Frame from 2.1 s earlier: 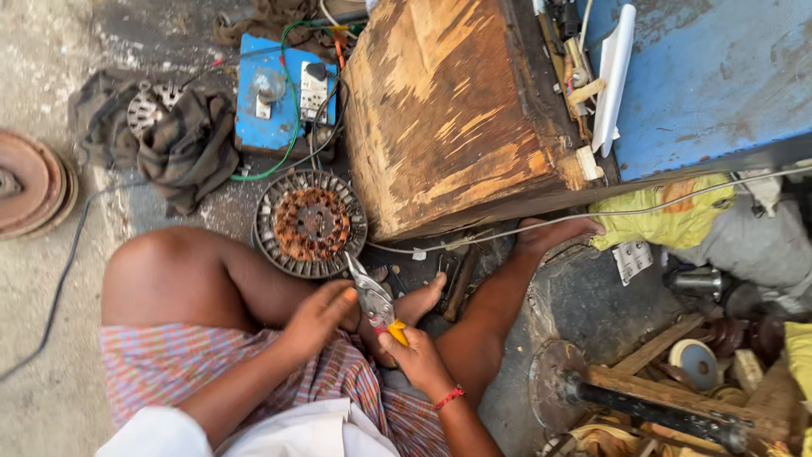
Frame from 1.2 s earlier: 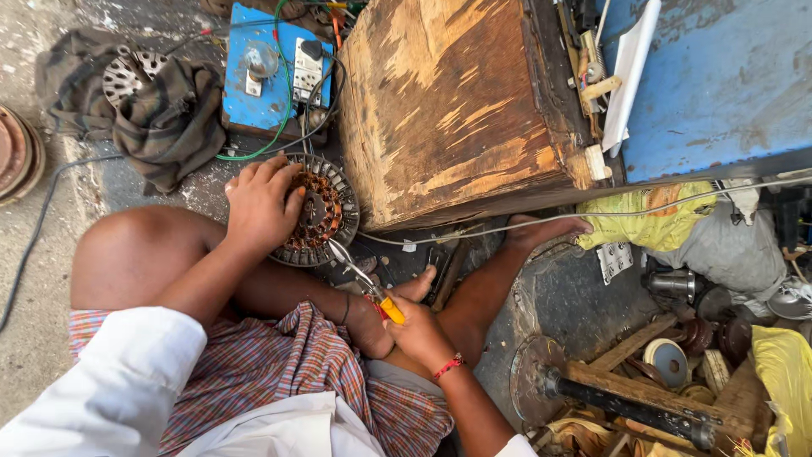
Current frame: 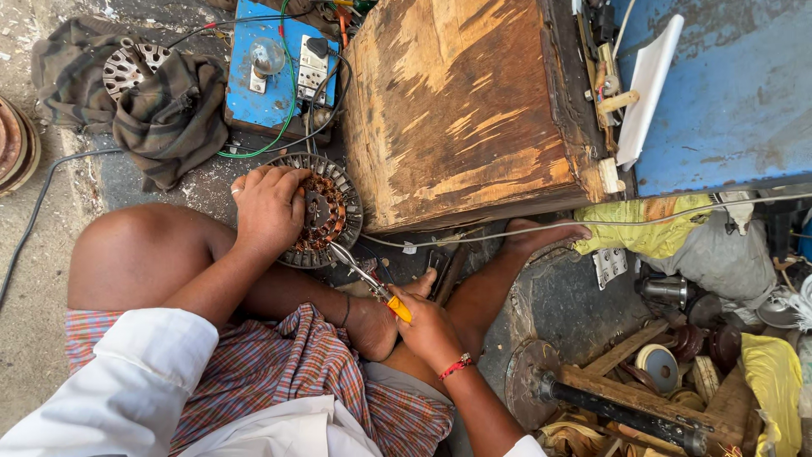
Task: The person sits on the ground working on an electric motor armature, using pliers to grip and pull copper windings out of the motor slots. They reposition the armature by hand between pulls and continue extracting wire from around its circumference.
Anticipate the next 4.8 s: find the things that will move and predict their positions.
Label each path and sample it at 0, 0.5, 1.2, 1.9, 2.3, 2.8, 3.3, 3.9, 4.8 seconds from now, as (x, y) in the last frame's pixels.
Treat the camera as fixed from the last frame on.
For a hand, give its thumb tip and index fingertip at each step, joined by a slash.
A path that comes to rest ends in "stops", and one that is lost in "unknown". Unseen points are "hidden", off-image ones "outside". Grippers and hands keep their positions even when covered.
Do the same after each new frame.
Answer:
pliers with yellow and red handles: (379, 289) (382, 283) (379, 267) (344, 273) (337, 282) (357, 276) (353, 271) (357, 268) (373, 272)
right hand: (399, 312)/(389, 285) (398, 308)/(391, 279) (404, 287)/(396, 266) (351, 298)/(350, 290) (350, 330)/(340, 315) (371, 314)/(365, 307) (370, 297)/(368, 293) (370, 306)/(368, 296) (379, 306)/(377, 295)

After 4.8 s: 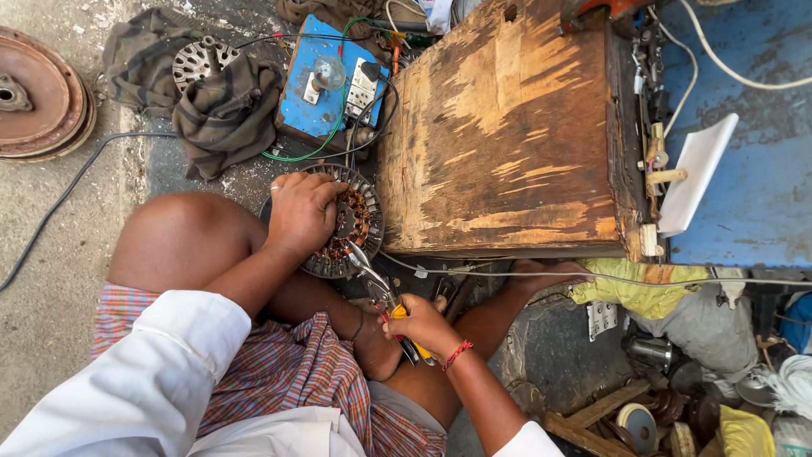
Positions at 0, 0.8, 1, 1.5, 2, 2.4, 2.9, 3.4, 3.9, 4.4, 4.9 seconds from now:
pliers with yellow and red handles: (384, 292) (383, 299) (385, 299) (391, 292) (390, 291) (390, 293) (385, 286) (409, 269) (372, 214) (393, 283) (360, 282)
left hand: (330, 201)/(343, 188) (331, 200)/(344, 188) (330, 200)/(343, 187) (331, 202)/(345, 188) (337, 201)/(345, 189) (337, 201)/(346, 189) (331, 202)/(342, 187) (340, 205)/(350, 186) (342, 202)/(351, 185) (333, 199)/(344, 186) (313, 200)/(328, 188)
right hand: (386, 326)/(385, 315) (399, 359)/(385, 319) (399, 353)/(392, 312) (411, 339)/(412, 309) (395, 329)/(402, 311) (391, 322)/(406, 314) (397, 313)/(407, 300) (446, 292)/(448, 281) (398, 214)/(408, 210) (393, 301)/(410, 294) (362, 294)/(374, 279)

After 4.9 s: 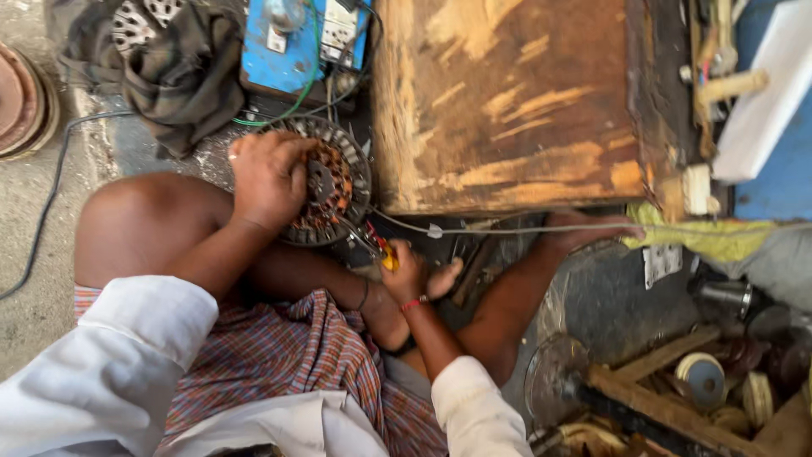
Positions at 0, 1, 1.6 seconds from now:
pliers with yellow and red handles: (374, 244) (391, 217) (415, 227)
left hand: (297, 162)/(311, 147) (322, 156)/(331, 139) (326, 154)/(332, 135)
right hand: (377, 256)/(388, 240) (435, 221)/(436, 215) (425, 245)/(446, 235)

